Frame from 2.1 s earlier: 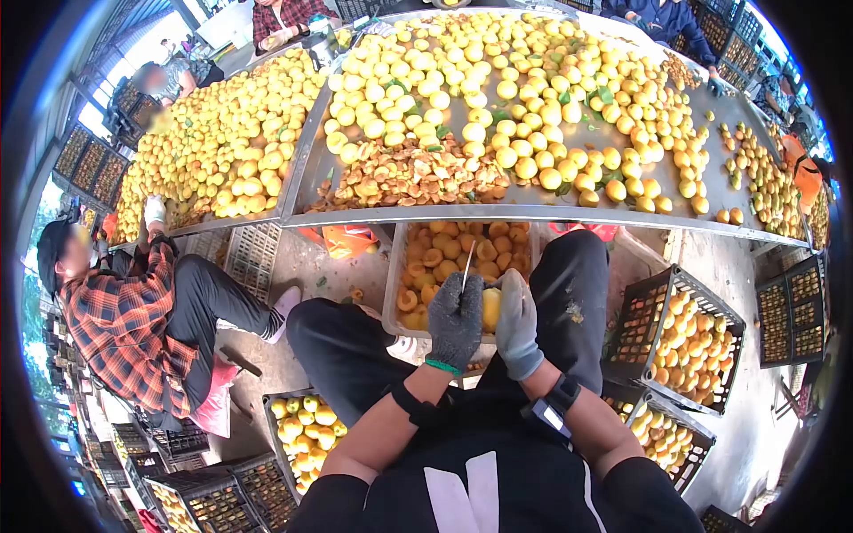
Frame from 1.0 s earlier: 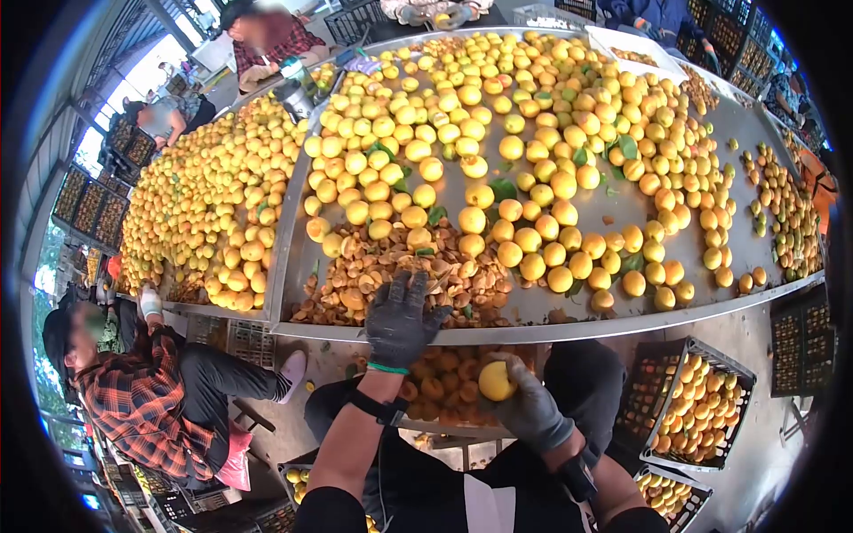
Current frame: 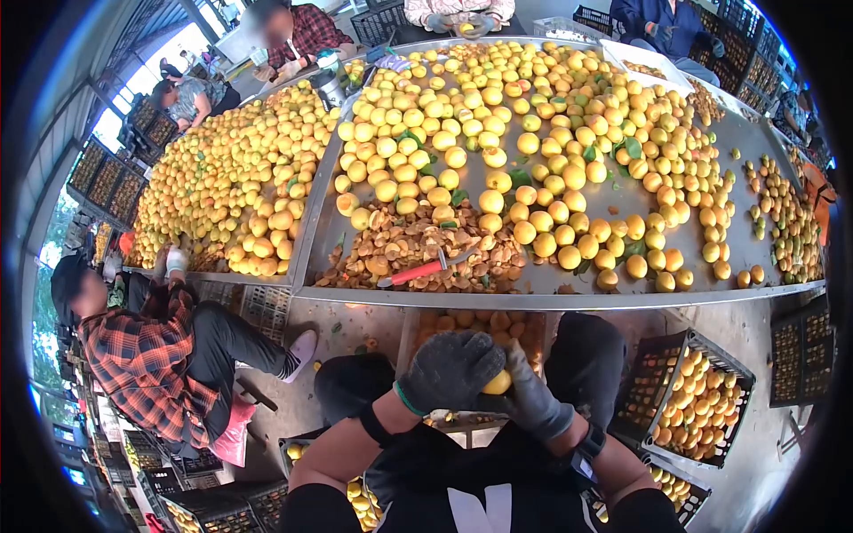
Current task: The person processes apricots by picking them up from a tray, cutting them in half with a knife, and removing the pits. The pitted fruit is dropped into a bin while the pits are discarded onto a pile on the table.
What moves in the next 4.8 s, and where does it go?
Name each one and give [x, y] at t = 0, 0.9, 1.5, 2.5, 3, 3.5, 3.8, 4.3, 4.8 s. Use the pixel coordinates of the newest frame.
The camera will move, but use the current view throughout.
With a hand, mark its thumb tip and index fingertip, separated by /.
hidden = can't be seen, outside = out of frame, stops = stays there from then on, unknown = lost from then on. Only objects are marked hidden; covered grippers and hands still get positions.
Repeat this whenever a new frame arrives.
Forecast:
yellow apricot: [494, 377] [520, 397] [519, 415] [510, 433] [466, 365] [450, 368] [457, 375] [464, 377] [466, 390]
apricot half: hidden hidden hidden hidden [542, 374] [512, 394] [495, 387] [483, 403] [486, 407]
left hand: [490, 374]/[496, 355] [538, 409]/[521, 377] [512, 410]/[521, 393] [527, 445]/[514, 409] [448, 342]/[487, 361] [428, 350]/[462, 370] [467, 388]/[460, 364] [468, 378]/[474, 367] [468, 393]/[479, 378]
right hand: [515, 344]/[472, 349] [536, 356]/[516, 361] [493, 423]/[494, 374] [530, 414]/[521, 408] [554, 340]/[539, 353] [514, 375]/[500, 369] [475, 391]/[475, 370] [471, 395]/[473, 381] [466, 406]/[474, 388]

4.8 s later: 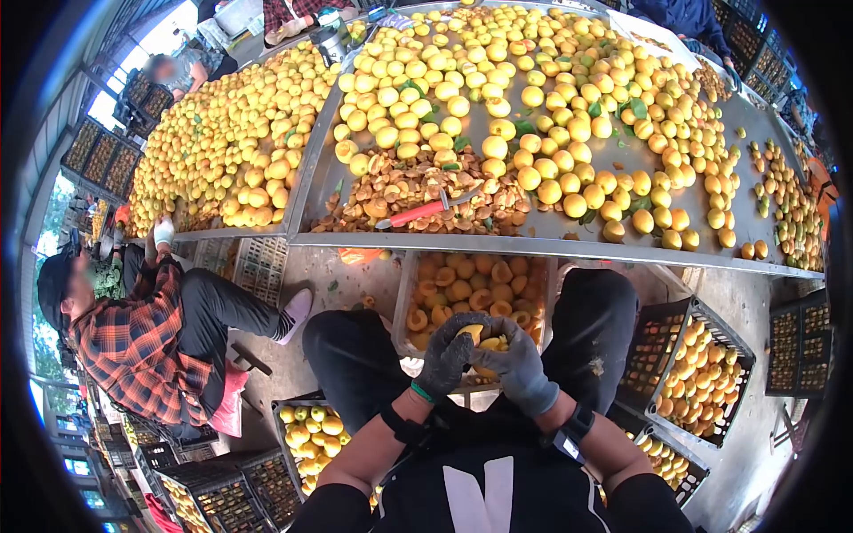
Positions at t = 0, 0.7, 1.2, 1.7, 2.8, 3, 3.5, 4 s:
red-handled curved knife: [426, 209] [426, 209] [426, 209] [426, 209] [426, 211] [428, 202] [450, 240] [404, 295]
yellow apricot: [469, 334] [436, 323] [438, 325] [434, 325] [507, 267] [489, 285] [472, 306] [480, 349]
apricot half: [490, 354] [504, 329] hidden hidden hidden hidden hidden hidden
left hand: [472, 337]/[483, 323] [434, 310]/[448, 304] [433, 311]/[448, 306] [416, 307]/[449, 305] [428, 208]/[423, 186] [425, 199]/[421, 186] [447, 233]/[458, 219] [413, 272]/[427, 271]
right hand: [469, 352]/[478, 334] [509, 317]/[495, 309] [540, 289]/[533, 279] [661, 288]/[655, 277] [510, 258]/[494, 255] [486, 279]/[472, 278] [474, 285]/[452, 290] [475, 343]/[463, 331]

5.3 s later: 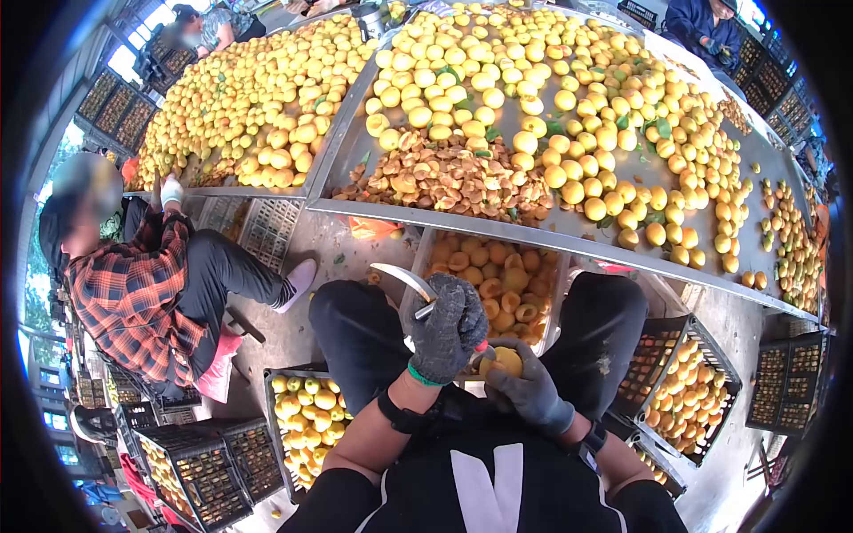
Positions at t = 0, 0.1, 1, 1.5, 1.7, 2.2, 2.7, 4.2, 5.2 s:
red-handled curved knife: [440, 306] [443, 308] [448, 314] [456, 304] [456, 303] [443, 289] [413, 307] [415, 341] [425, 375]
yellow apricot: [501, 364] [502, 365] [497, 379] [502, 381] [503, 379] [495, 359] [514, 336] [480, 386] [496, 387]
left hand: [460, 291]/[460, 299] [466, 291]/[463, 299] [471, 295]/[466, 310] [473, 277]/[476, 297] [472, 276]/[476, 299] [453, 256]/[459, 279] [432, 286]/[432, 290] [447, 333]/[443, 346] [467, 379]/[463, 377]
right hand: [490, 373]/[487, 349] [491, 373]/[489, 349] [485, 392]/[486, 361] [492, 394]/[495, 378] [491, 390]/[495, 373] [488, 373]/[496, 344] [517, 340]/[514, 318] [466, 393]/[469, 367] [471, 405]/[475, 373]

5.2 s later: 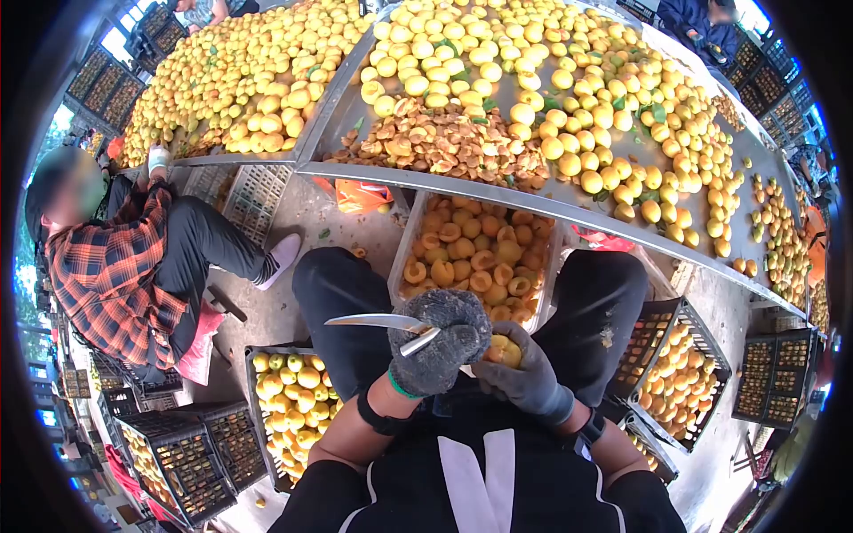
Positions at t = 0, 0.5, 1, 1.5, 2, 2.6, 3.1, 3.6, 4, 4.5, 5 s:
red-handled curved knife: [429, 332] [437, 310] [440, 337] [440, 316] [421, 301] [455, 295] [433, 296] [444, 291] [436, 260] [445, 306] [462, 328]
yellow apricot: [501, 352] [487, 375] [490, 364] [487, 367] [493, 367] [480, 391] [477, 381] [481, 381] [489, 341] [530, 302] [513, 338]
left hand: [478, 335]/[473, 333] [470, 319]/[466, 311] [483, 353]/[482, 333] [476, 315]/[473, 311] [450, 280]/[444, 287] [490, 283]/[485, 290] [458, 271]/[453, 294] [475, 270]/[472, 289] [459, 241]/[460, 250] [470, 317]/[458, 313] [474, 338]/[457, 319]
right hand: [475, 371]/[478, 337] [469, 383]/[471, 351] [476, 366]/[473, 343] [478, 373]/[481, 344] [484, 380]/[481, 338] [467, 418]/[472, 390] [473, 394]/[466, 374] [467, 405]/[470, 380] [484, 347]/[487, 315] [551, 292]/[534, 272] [518, 318]/[503, 306]

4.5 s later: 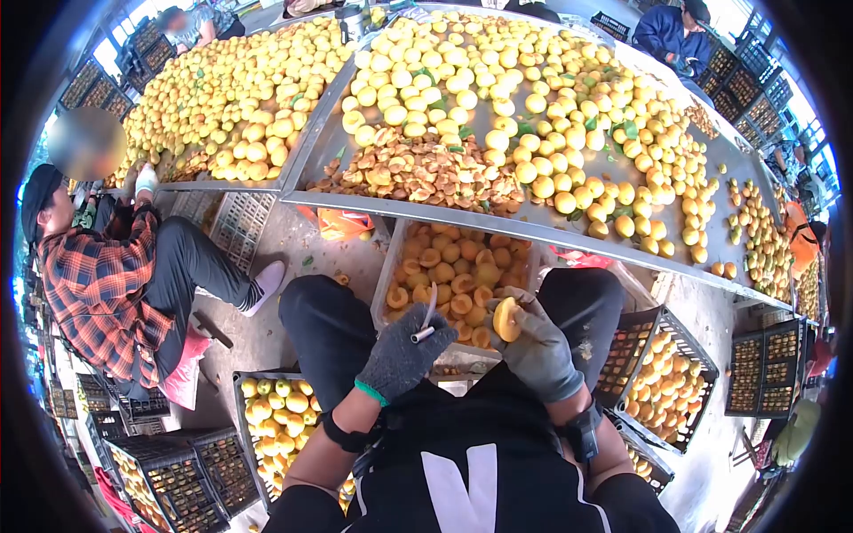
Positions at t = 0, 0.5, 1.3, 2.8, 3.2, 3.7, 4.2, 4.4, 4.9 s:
red-handled curved knife: [426, 326] [443, 347] [400, 317] [429, 362] [429, 393] [426, 346] [437, 365] [432, 364] [412, 352]
yellow apricot: [507, 318] [492, 354] [462, 382] hidden hidden [466, 386] [481, 385] [477, 383] [470, 378]
left hand: [451, 336]/[439, 332] [455, 356]/[439, 338] [424, 313]/[417, 305] [473, 361]/[465, 356] [479, 383]/[478, 376] [456, 340]/[448, 343] [480, 367]/[474, 362] [488, 372]/[494, 365] [453, 345]/[453, 348]
right hand: [526, 308]/[509, 291] [496, 334]/[481, 323] [464, 381]/[455, 360] [446, 389]/[453, 349] [448, 396]/[451, 364] [446, 401]/[447, 363] [449, 390]/[455, 356] [458, 389]/[448, 371] [453, 389]/[454, 362]

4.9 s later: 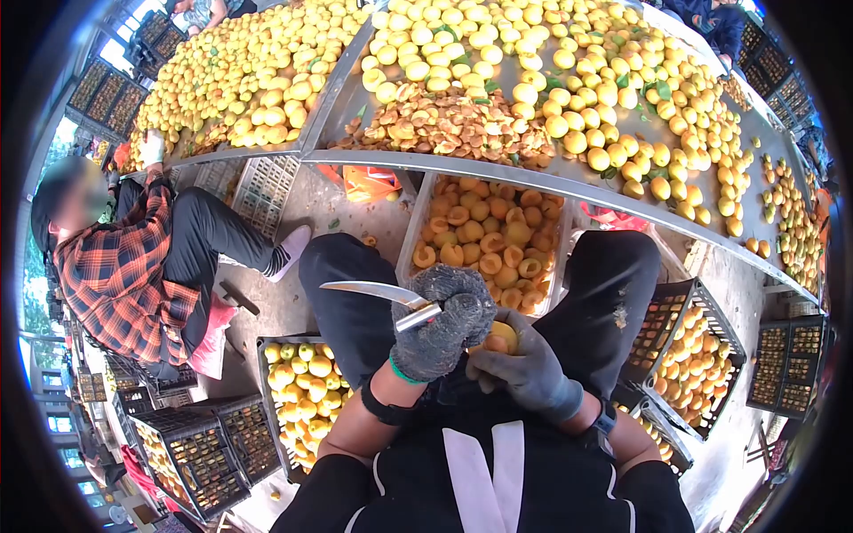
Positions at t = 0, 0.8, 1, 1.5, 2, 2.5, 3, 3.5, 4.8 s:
red-handled curved knife: [429, 309] [434, 315] [436, 336] [407, 306] [417, 296] [427, 305] [445, 283] [438, 270] [388, 256]
yellow apricot: [494, 341] [490, 366] [496, 360] [480, 363] [477, 371] [481, 376] [496, 356] [487, 352] [501, 329]
left hand: [474, 302]/[475, 305] [480, 330]/[478, 319] [489, 349]/[484, 339] [439, 307]/[439, 311] [443, 285]/[443, 298] [456, 294]/[457, 304] [469, 260]/[471, 272] [454, 244]/[459, 266] [387, 226]/[401, 246]
right hand: [476, 353]/[478, 323] [465, 368]/[468, 348] [465, 375]/[466, 349] [460, 388]/[468, 339] [455, 394]/[464, 356] [456, 400]/[470, 352] [461, 376]/[488, 331] [478, 373]/[482, 330] [501, 307]/[489, 302]

